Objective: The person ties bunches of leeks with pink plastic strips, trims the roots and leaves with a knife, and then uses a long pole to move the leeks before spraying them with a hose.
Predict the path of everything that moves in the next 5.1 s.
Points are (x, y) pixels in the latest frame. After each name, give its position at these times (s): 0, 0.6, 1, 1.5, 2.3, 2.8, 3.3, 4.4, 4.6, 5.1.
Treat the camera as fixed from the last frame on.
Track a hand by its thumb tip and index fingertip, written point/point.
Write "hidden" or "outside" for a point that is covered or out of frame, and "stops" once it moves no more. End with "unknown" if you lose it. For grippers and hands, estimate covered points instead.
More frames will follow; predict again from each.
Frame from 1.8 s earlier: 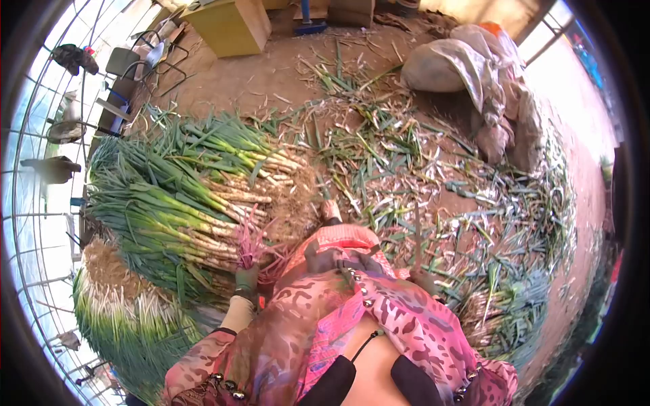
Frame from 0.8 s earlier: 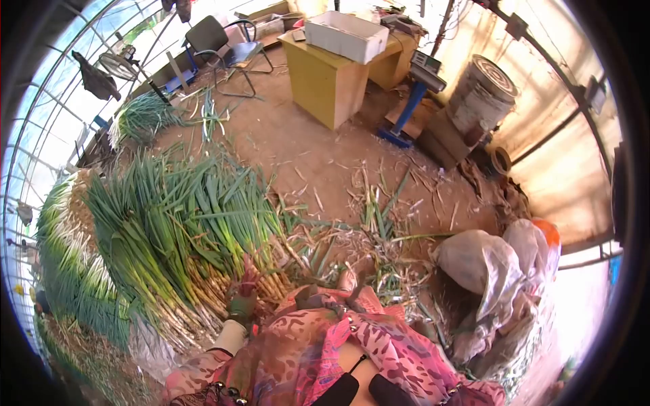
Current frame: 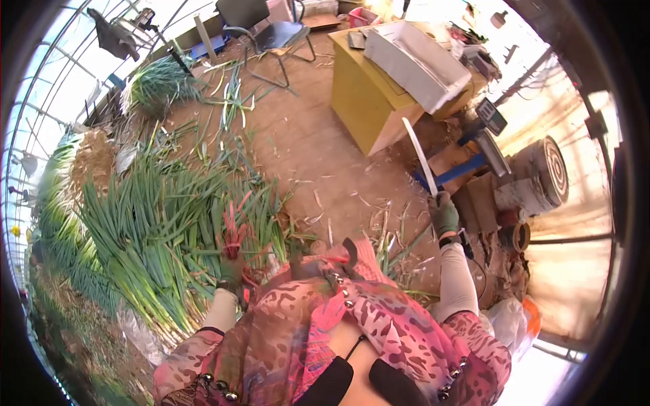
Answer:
bundle of pink plastic strips: (234, 239) (252, 220) (256, 188) (213, 121) (153, 46) (124, 87) (79, 126) (70, 125) (74, 125) (71, 118)
long knife: (422, 162) (400, 94) (391, 88) (382, 80) hidden hidden hidden hidden hidden hidden
left hand: (240, 253)/(236, 253) (265, 227)/(263, 235) (270, 193)/(258, 200) (222, 122)/(218, 130) (161, 37)/(165, 40) (132, 75)/(134, 77) (79, 122)/(81, 120) (70, 131)/(68, 136) (74, 125)/(74, 124) (73, 122)/(74, 120)
right hand: (431, 198)/(439, 199) (413, 115)/(417, 113) (398, 103)/(404, 104) (384, 95)/(388, 97) (177, 46)/(174, 53) (143, 83)/(142, 86) (115, 95)/(114, 97) (74, 116)/(72, 121) (79, 118)/(77, 122) (72, 114)/(70, 116)

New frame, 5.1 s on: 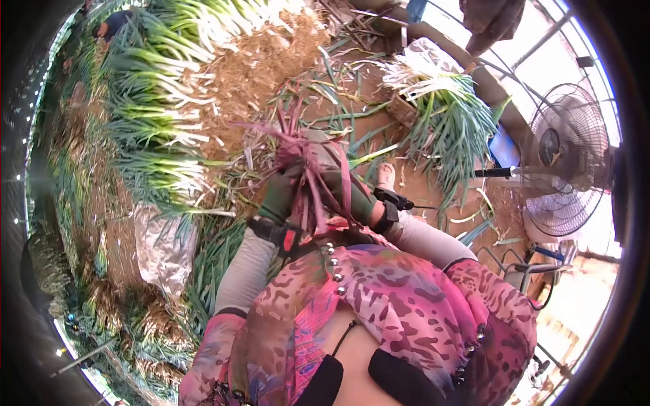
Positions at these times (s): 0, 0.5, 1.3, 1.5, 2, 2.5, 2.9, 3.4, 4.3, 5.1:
bundle of pink plastic strips: (303, 160) (384, 78) (370, 17) (348, 5) outside outside outside outside outside (232, 6)
left hand: (301, 172)/(306, 159) (392, 93)/(389, 85) (383, 22)/(373, 22) (358, 4)/outside outside outside outside outside outside (223, 6)/(221, 7)
right hand: (321, 194)/(308, 183) (403, 97)/(384, 91) (379, 28)/(379, 25) (351, 23)/(352, 22) outside outside outside outside outside outside

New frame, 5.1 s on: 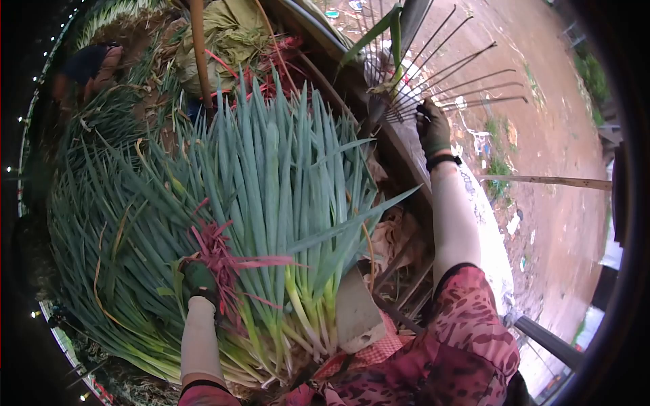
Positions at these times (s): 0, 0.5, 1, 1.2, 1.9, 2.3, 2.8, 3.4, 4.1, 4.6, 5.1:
metal wire rake: (411, 91) (404, 94) (382, 46) (391, 53) (404, 79) stops
white woven plastic sheet: (487, 223) (487, 223) (487, 223) (487, 223) (499, 205) (469, 198) (469, 198) (498, 231) (418, 157) (428, 159) (429, 164)
left hand: (201, 269)/(197, 261) (206, 270)/(202, 259) (203, 270)/(200, 261) (203, 268)/(200, 259) (192, 266)/(188, 257) (198, 267)/(193, 258) (197, 270)/(193, 259) (186, 260)/(191, 252) (195, 263)/(191, 253) (186, 264)/(189, 254) (185, 262)/(192, 255)
right hand: (429, 101)/(425, 101) (384, 123)/(382, 120) (352, 96)/(369, 90) (372, 120)/(382, 109) (470, 104)/(461, 98) (404, 172)/(409, 155) (397, 191)/(406, 159) (414, 86)/(417, 84) (402, 60)/(406, 58) (419, 53)/(420, 59) (420, 93)/(418, 89)

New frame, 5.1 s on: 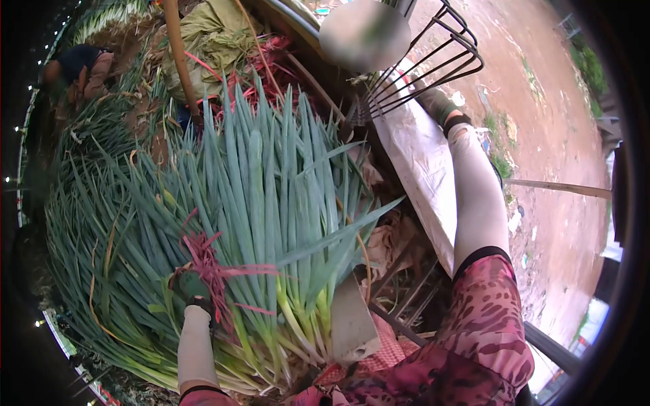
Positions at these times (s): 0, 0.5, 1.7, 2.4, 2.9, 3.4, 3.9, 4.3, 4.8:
bundle of pink plastic strips: (207, 266) (210, 264) (209, 374) outside hidden hidden hidden hidden hidden
white woven plastic sheet: (425, 167) (447, 197) (497, 241) (450, 296) stops
left hand: (178, 273)/(185, 266) (199, 277)/(192, 268) (212, 372)/(208, 363) outside outside outside outside outside outside
right hand: (413, 91)/(411, 87) (434, 231)/(428, 224) (518, 322)/(516, 322) outside unknown

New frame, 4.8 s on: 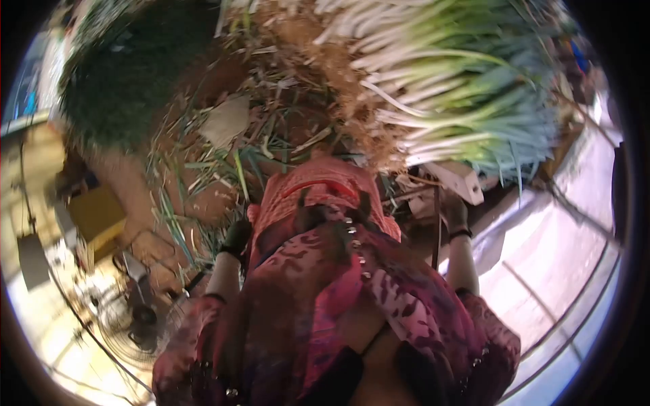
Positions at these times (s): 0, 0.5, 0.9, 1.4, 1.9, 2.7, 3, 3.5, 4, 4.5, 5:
long yellow strap: (474, 184) (474, 184) (474, 184) (489, 196) (530, 216) (527, 227) (491, 261) (431, 43) outside outside hidden
left hand: (247, 230)/(248, 229) (225, 191)/(227, 192) (253, 178)/(254, 180) (289, 167)/(286, 170) (361, 185)/(358, 178) (298, 206)/(316, 192) (215, 157)/(219, 146) (165, 139)/(167, 135) (164, 128)/(167, 127) (180, 43)/(181, 48) unknown
right hand: (441, 199)/(440, 192) (462, 213)/(462, 210) (458, 193)/(460, 190) (480, 195)/(479, 191) (475, 235)/(474, 226) (461, 244)/(455, 211) (475, 274)/(480, 245) (397, 23)/(379, 22) outside unknown

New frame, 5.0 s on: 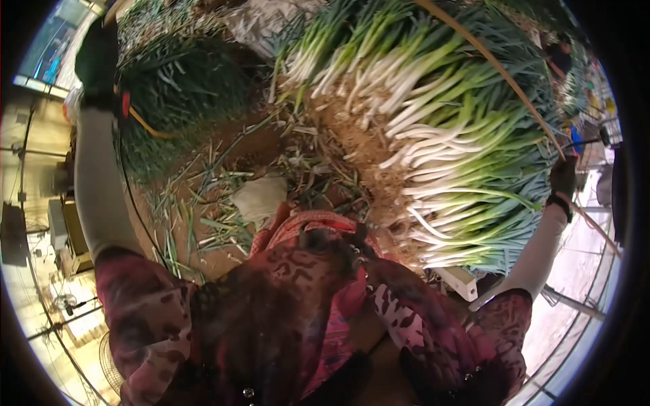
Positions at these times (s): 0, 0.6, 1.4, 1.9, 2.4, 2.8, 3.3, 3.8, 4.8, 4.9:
long yellow strap: (457, 28) (364, 30) outside outside hidden outside outside outside outside outside
left hand: (115, 14)/(112, 13) (106, 28)/(111, 13) outside outside outside outside outside outside outside outside
right hand: (561, 160)/(564, 158) (523, 146)/(518, 150) (528, 64)/(529, 69) unknown

